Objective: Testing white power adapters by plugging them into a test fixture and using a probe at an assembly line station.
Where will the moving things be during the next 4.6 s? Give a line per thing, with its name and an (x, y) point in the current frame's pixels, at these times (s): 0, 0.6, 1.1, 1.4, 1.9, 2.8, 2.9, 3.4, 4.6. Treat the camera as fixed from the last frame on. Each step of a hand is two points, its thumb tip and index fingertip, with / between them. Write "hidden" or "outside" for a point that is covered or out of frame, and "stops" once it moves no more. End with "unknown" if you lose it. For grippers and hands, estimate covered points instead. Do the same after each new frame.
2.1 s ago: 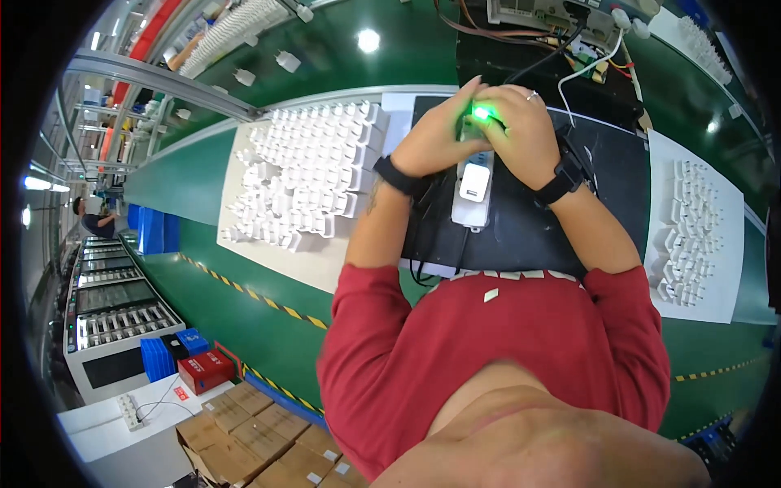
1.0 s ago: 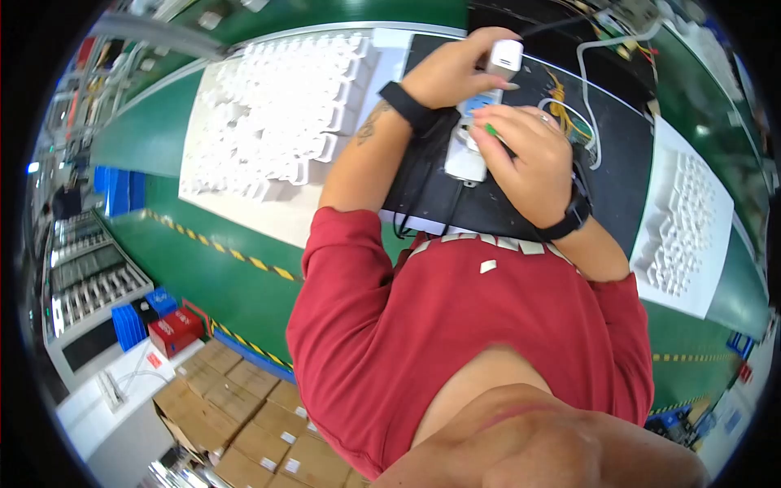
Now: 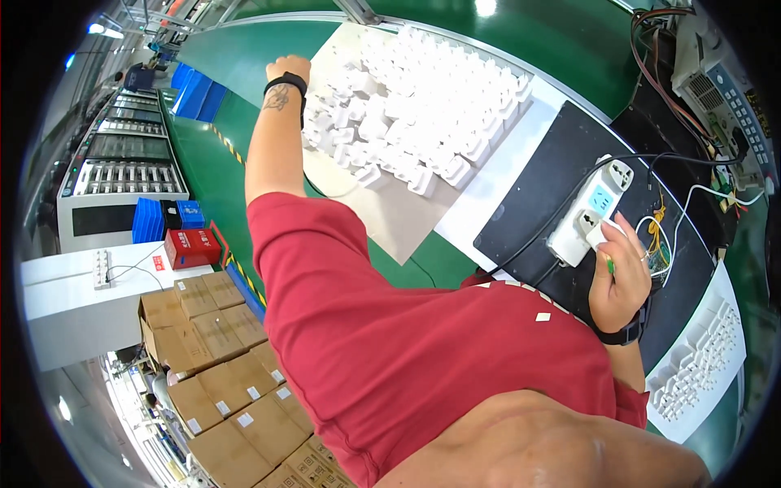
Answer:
test probe with green LED and white cable: (609, 265) (615, 273) (604, 264) (604, 259) (633, 260) (608, 255) (610, 257) (601, 247) (592, 251)
left hand: (298, 76)/(304, 70) (309, 97)/(317, 78) (520, 227)/(553, 179) (595, 257)/(619, 211) (598, 260)/(620, 217) (596, 252)/(621, 215) (596, 252)/(622, 216) (598, 253)/(620, 217) (586, 247)/(609, 214)
right hand: (604, 247)/(606, 245) (605, 253)/(606, 253) (593, 255)/(597, 248) (607, 259)/(612, 247) (622, 255)/(624, 246) (609, 250)/(614, 241) (610, 253)/(615, 244) (609, 250)/(609, 240) (598, 250)/(603, 238)

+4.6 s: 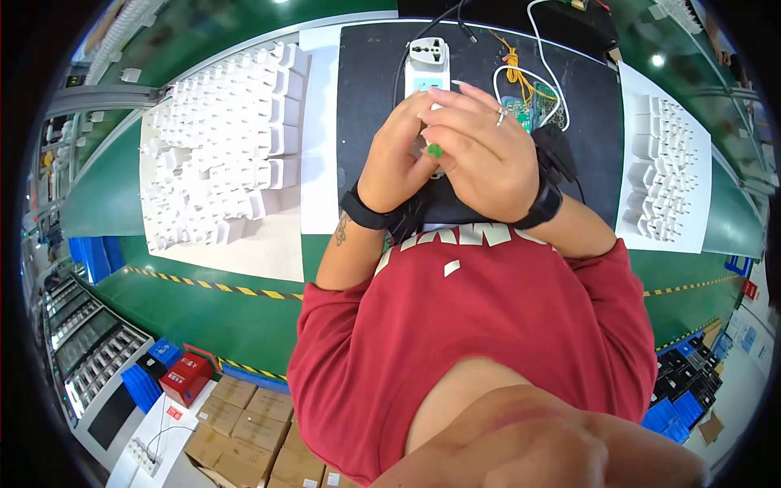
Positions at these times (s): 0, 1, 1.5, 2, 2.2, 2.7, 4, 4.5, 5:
white power adapter: (430, 128) (431, 121) (441, 118) (447, 116) (437, 119) (433, 120) (445, 116) (451, 136) (444, 130)
test probe with green LED and white cable: (434, 150) (442, 140) (466, 141) (460, 126) (455, 131) (435, 136) (462, 157) (471, 179) (459, 155)
left hand: (442, 145)/(438, 97) (443, 136)/(431, 92) (463, 142)/(445, 92) (452, 139)/(448, 90) (460, 138)/(446, 89) (451, 135)/(440, 85) (455, 140)/(446, 101) (444, 152)/(456, 112) (454, 147)/(450, 104)
right hand: (445, 142)/(432, 128) (431, 120)/(425, 119) (457, 129)/(451, 119) (452, 128)/(454, 118) (447, 129)/(445, 116) (433, 135)/(433, 121) (445, 140)/(439, 145) (454, 157)/(451, 162) (453, 149)/(445, 138)

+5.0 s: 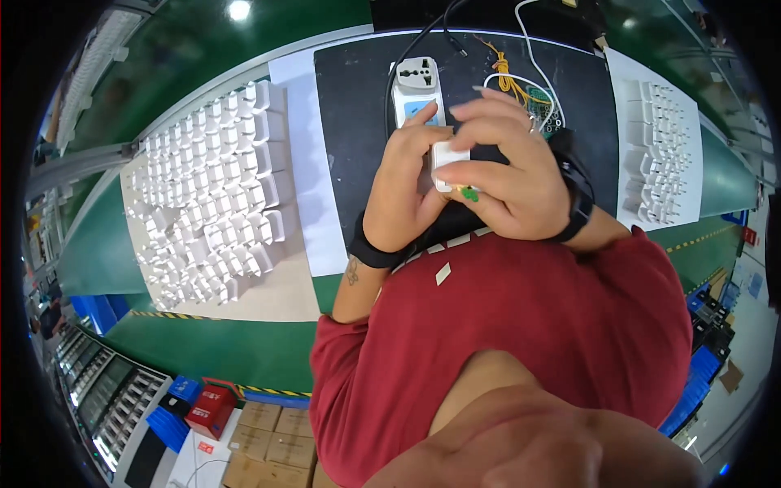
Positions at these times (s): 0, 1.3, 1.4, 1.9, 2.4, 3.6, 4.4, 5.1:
white power adapter: (448, 165) (454, 163) (453, 153) (450, 153) (443, 153) (431, 160) stops
test probe with green LED and white cable: (469, 193) hidden hidden hidden hidden (434, 187) stops
left hand: (459, 177)/(450, 134) (474, 162)/(466, 122) (465, 155)/(455, 123) (473, 153)/(459, 116) (456, 149)/(435, 95) (392, 232)/(323, 101) (282, 86)/(282, 62) (353, 87)/(349, 74)
right hand: (462, 186)/(453, 179) (482, 177)/(477, 169) (472, 178)/(455, 169) (476, 172)/(448, 158) (468, 181)/(448, 159) unknown

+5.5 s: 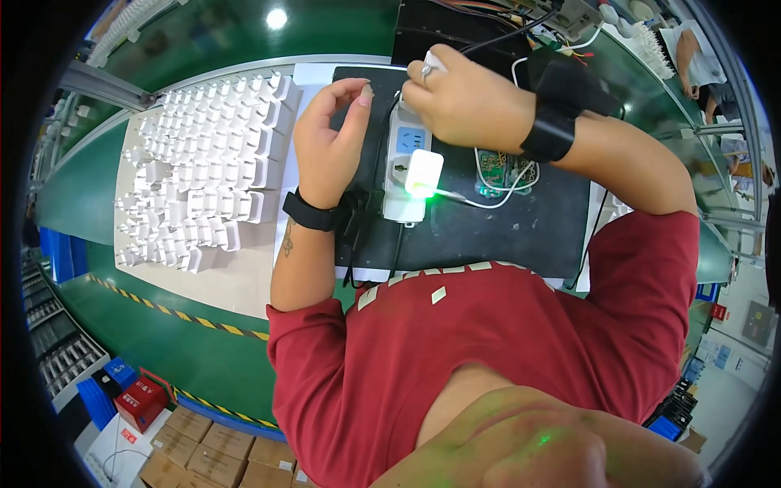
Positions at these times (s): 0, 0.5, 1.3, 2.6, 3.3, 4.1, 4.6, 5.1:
white power adapter: (425, 170) (425, 170) (422, 176) (192, 95) hidden hidden hidden hidden
white power adapter: (433, 65) (438, 87) (445, 79) stops
test probe with green LED and white cable: (421, 189) (421, 189) (443, 58) (449, 81) (463, 77) stops
left hand: (364, 98)/(364, 87) (398, 169)/(403, 102) (417, 200)/(429, 156) (226, 127)/(192, 61) (145, 172)/(134, 156) (116, 134)/(115, 123) (271, 58)/(285, 22) (349, 157)/(348, 124)
right hand: (440, 112)/(428, 99) (459, 131)/(435, 103) (432, 63)/(421, 63) (440, 88)/(422, 80) (617, 113)/(625, 86) unknown

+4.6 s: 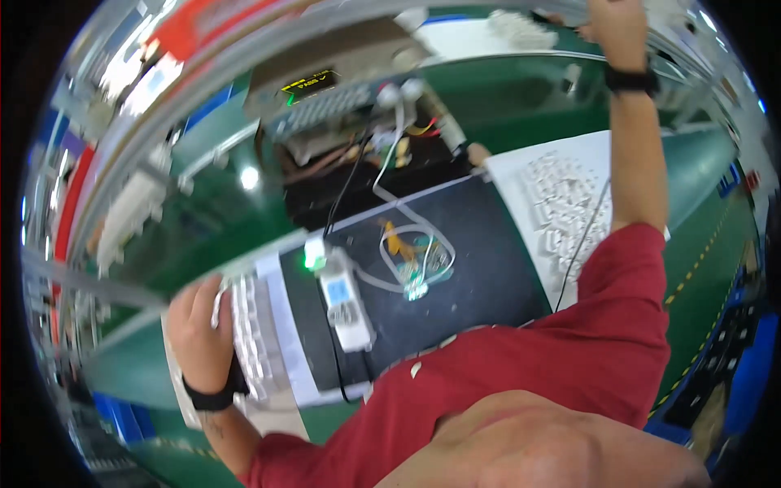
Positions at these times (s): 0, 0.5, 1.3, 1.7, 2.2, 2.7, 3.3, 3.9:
white power adapter: (316, 250) (316, 250) (316, 250) (324, 237) (324, 237) (326, 236) hidden hidden
white power adapter: hidden (328, 290) (338, 302) stops
test probe with green LED and white cable: (314, 261) (314, 261) (314, 261) (334, 230) (345, 285) (356, 280) (388, 278) (404, 300)
left hand: (219, 296)/(213, 278) (273, 335)/(260, 323) (317, 268)/(295, 236) (336, 256)/(324, 224) (339, 253)/(324, 219) (347, 250)/(326, 215) (144, 318)/(140, 304) (164, 351)/(163, 347)
right hand: outside (349, 299)/(339, 295) (339, 270)/(306, 262) (336, 241)/(326, 230) (330, 298)/(322, 292) (339, 298)/(335, 292) (360, 301)/(350, 297) (546, 189)/(541, 161)

